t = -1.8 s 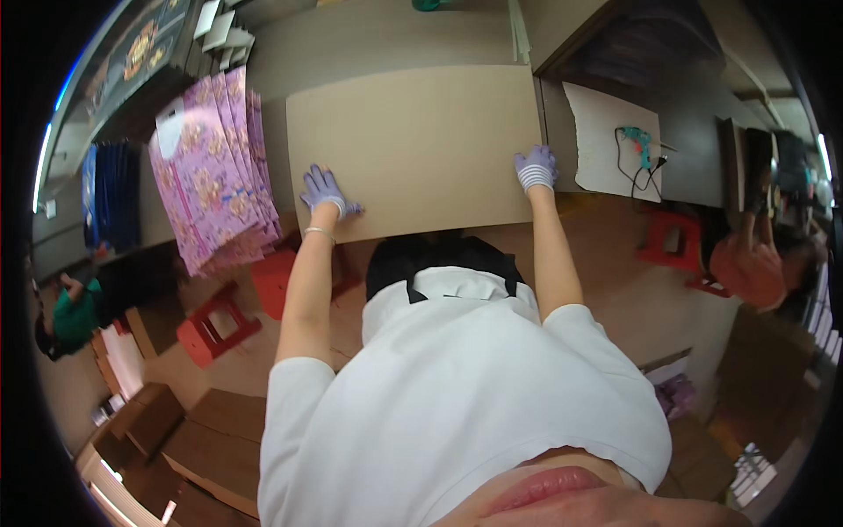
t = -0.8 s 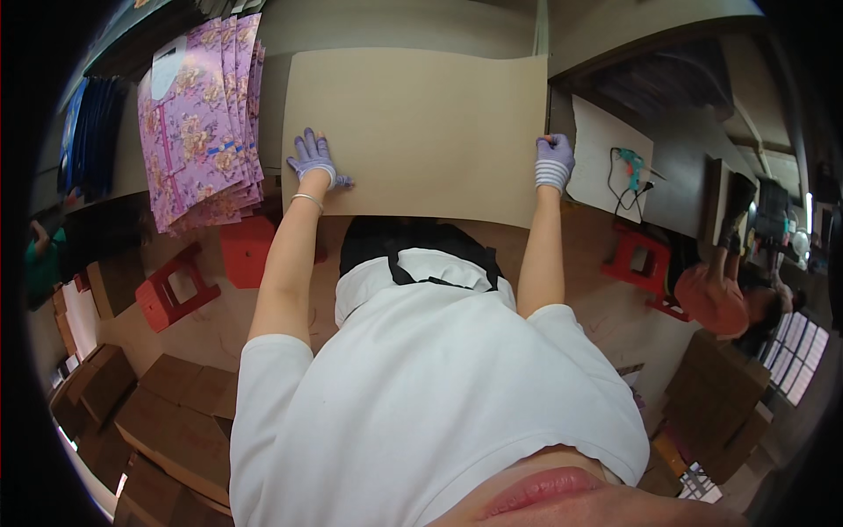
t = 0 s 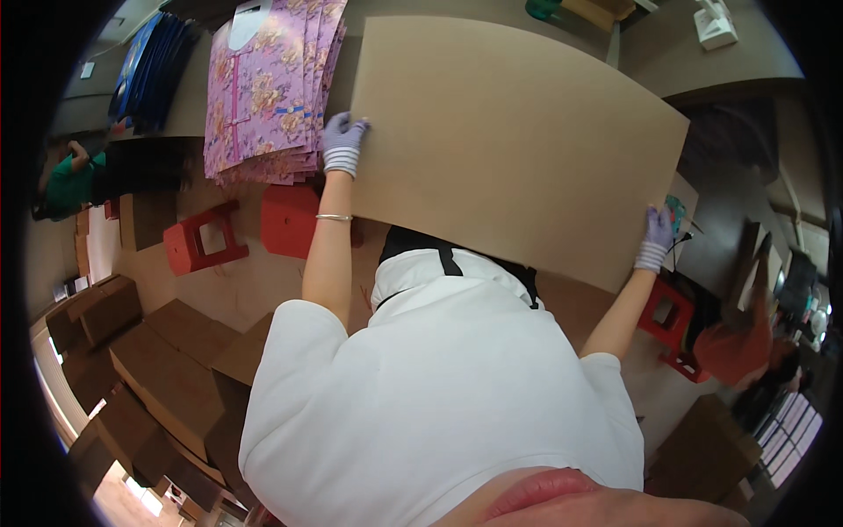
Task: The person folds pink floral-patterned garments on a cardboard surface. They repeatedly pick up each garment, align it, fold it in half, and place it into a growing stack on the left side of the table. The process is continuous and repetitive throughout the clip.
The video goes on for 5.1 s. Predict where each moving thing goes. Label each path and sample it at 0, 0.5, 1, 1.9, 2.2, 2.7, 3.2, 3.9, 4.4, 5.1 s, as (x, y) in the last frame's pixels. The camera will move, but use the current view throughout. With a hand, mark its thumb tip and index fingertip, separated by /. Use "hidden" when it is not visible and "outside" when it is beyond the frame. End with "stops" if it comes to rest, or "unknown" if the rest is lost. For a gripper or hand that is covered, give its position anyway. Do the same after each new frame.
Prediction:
pink floral paper garment with cardboard backing: (511, 142) (489, 135) (476, 134) (481, 133) (491, 131) (502, 152) (508, 160) stops
left hand: (363, 120)/(349, 112) (461, 124)/(463, 108) (408, 122)/(406, 103) (376, 94)/(372, 74) (411, 92)/(405, 67) (505, 138)/(509, 108) (479, 160)/(480, 128) stops
right hand: (651, 203)/(652, 197) (518, 136)/(529, 110) (560, 152)/(557, 140) (614, 164)/(623, 154) (523, 184)/(521, 161) (514, 171)/(514, 163) (507, 175)/(511, 168) (505, 166)/(513, 162) stops

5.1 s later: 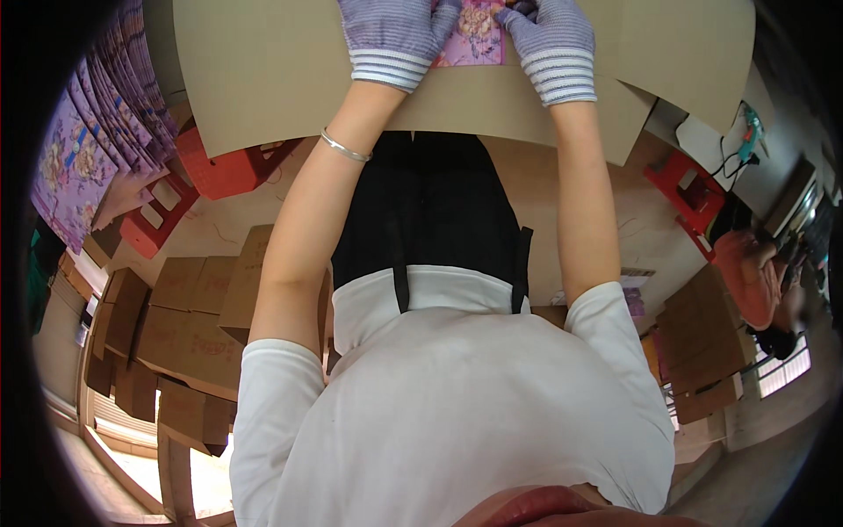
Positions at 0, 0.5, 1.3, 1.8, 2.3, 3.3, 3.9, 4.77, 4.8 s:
pink floral paper garment with cardboard backing: (507, 16) (506, 15) outside outside outside outside outside outside outside
left hand: (450, 4)/outside (454, 4)/outside (457, 32)/outside (436, 28)/outside unknown
right hand: (503, 14)/(518, 3) (503, 16)/(519, 4) (488, 57)/(519, 14) (489, 69)/(518, 24) (489, 70)/(521, 29) (532, 35)/(545, 7) (740, 48)/(730, 30) outside outside

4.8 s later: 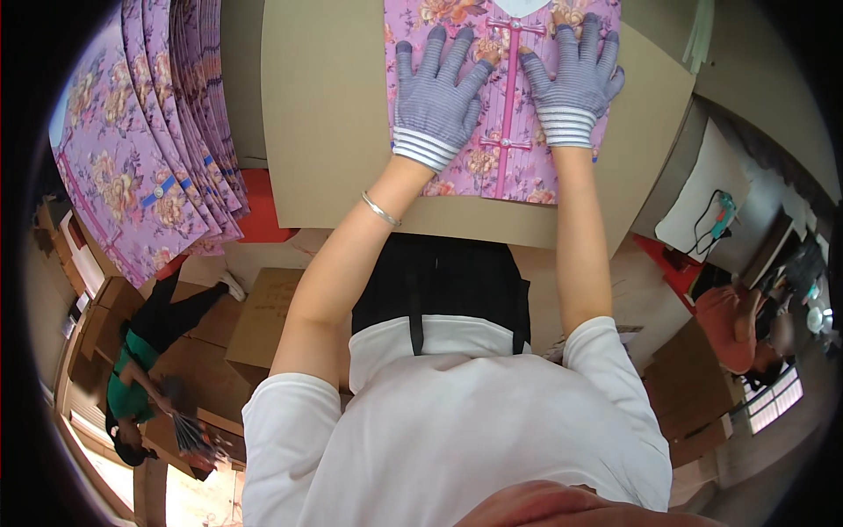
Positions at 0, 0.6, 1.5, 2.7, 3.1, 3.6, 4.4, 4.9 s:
pink floral paper garment with cardboard backing: (507, 86) (503, 96) (495, 95) (495, 84) (485, 88) (486, 98) (474, 101) (401, 73)
left hand: (471, 96)/(486, 62) (475, 99)/(485, 70) (472, 97)/(497, 69) (448, 106)/(486, 85) (445, 126)/(476, 108) (440, 128)/(479, 110) (405, 118)/(405, 83) (272, 228)/(232, 204)
right hand: (519, 53)/(559, 22) (526, 54)/(561, 31) (500, 113)/(516, 74) (494, 253)/(500, 215) (520, 141)/(512, 103) outside (539, 216)/(542, 199) (533, 182)/(521, 169)

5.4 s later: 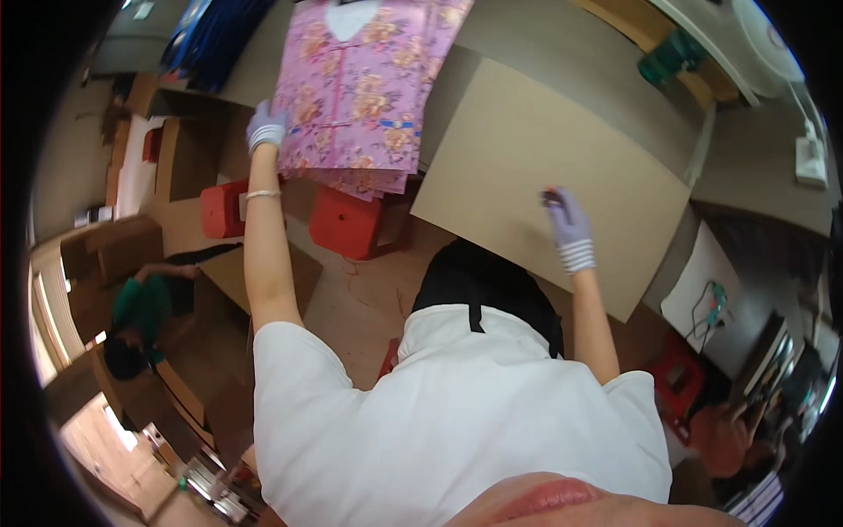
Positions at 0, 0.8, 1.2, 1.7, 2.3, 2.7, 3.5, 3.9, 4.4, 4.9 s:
pink floral paper garment with cardboard backing: (547, 182) (572, 195) (603, 215) (592, 203) (586, 202) (580, 188) (586, 192) (585, 192) (587, 194) (582, 208)
left hand: (286, 110)/(270, 99) (495, 212)/(498, 179) (464, 135)/(434, 111) (460, 151)/(448, 133) (474, 138)/(466, 128) (573, 201)/(574, 174) (551, 182)/(544, 143) (481, 143)/(480, 115) (534, 135)/(527, 104) (587, 199)/(594, 165)
right hand: (557, 205)/(556, 193) (657, 270)/(674, 264) (697, 320)/(714, 309) (679, 289)/(694, 277) (679, 272)/(693, 257) (582, 203)/(596, 187) (644, 235)/(645, 216) (675, 273)/(681, 264) (614, 247)/(619, 229) (575, 224)/(583, 215)

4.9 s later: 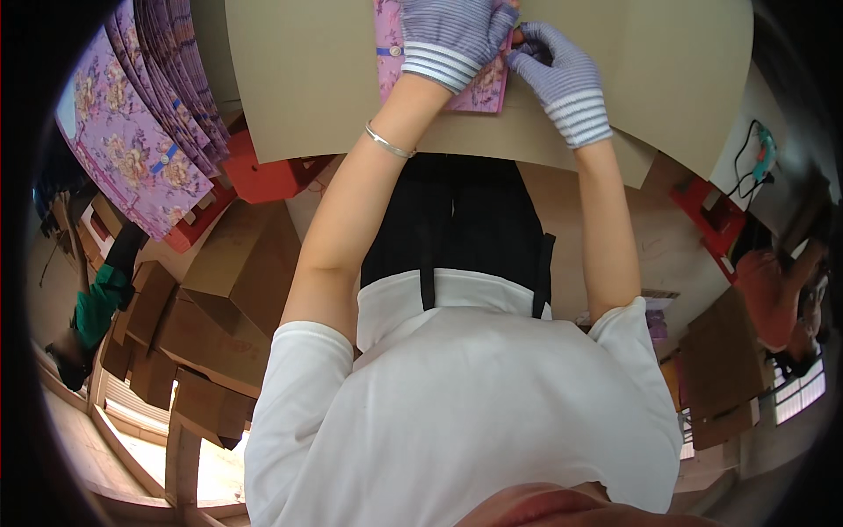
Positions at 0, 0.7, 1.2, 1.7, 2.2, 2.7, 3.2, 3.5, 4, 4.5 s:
pink floral paper garment with cardboard backing: (507, 29) (510, 41) (510, 42) (514, 39) (509, 5) outside outside outside outside (507, 15)
left hand: (505, 14)/outside (465, 72)/(441, 11) (469, 81)/(440, 12) (470, 81)/(440, 10) (451, 123)/(483, 76) (453, 35)/(514, 4) unknown
right hand: (505, 58)/(515, 37) (512, 45)/(520, 36) (512, 44)/(521, 36) (505, 81)/(533, 51) (506, 89)/(531, 57) (505, 103)/(529, 74) (506, 103)/(530, 76) (508, 98)/(532, 73) (509, 89)/(532, 67) (503, 87)/(529, 67)

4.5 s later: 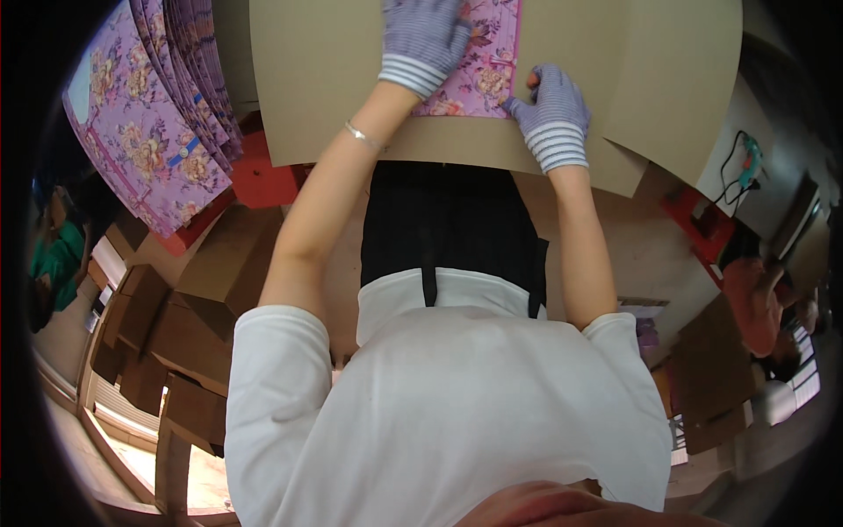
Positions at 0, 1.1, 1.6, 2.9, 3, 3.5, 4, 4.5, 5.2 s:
pink floral paper garment with cardboard backing: (516, 37) (520, 17) (521, 27) (522, 4) (521, 6) (518, 5) (515, 5) (519, 11) (520, 17)
left hand: (457, 25)/outside (474, 41)/outside (476, 21)/outside (478, 29)/outside (478, 28)/outside (477, 29)/outside (495, 46)/(522, 13) (489, 42)/(517, 10) (487, 37)/(515, 9)
right hand: (508, 104)/(533, 85) (512, 107)/(536, 90) (765, 121)/(739, 86) outside outside outside outside outside unknown

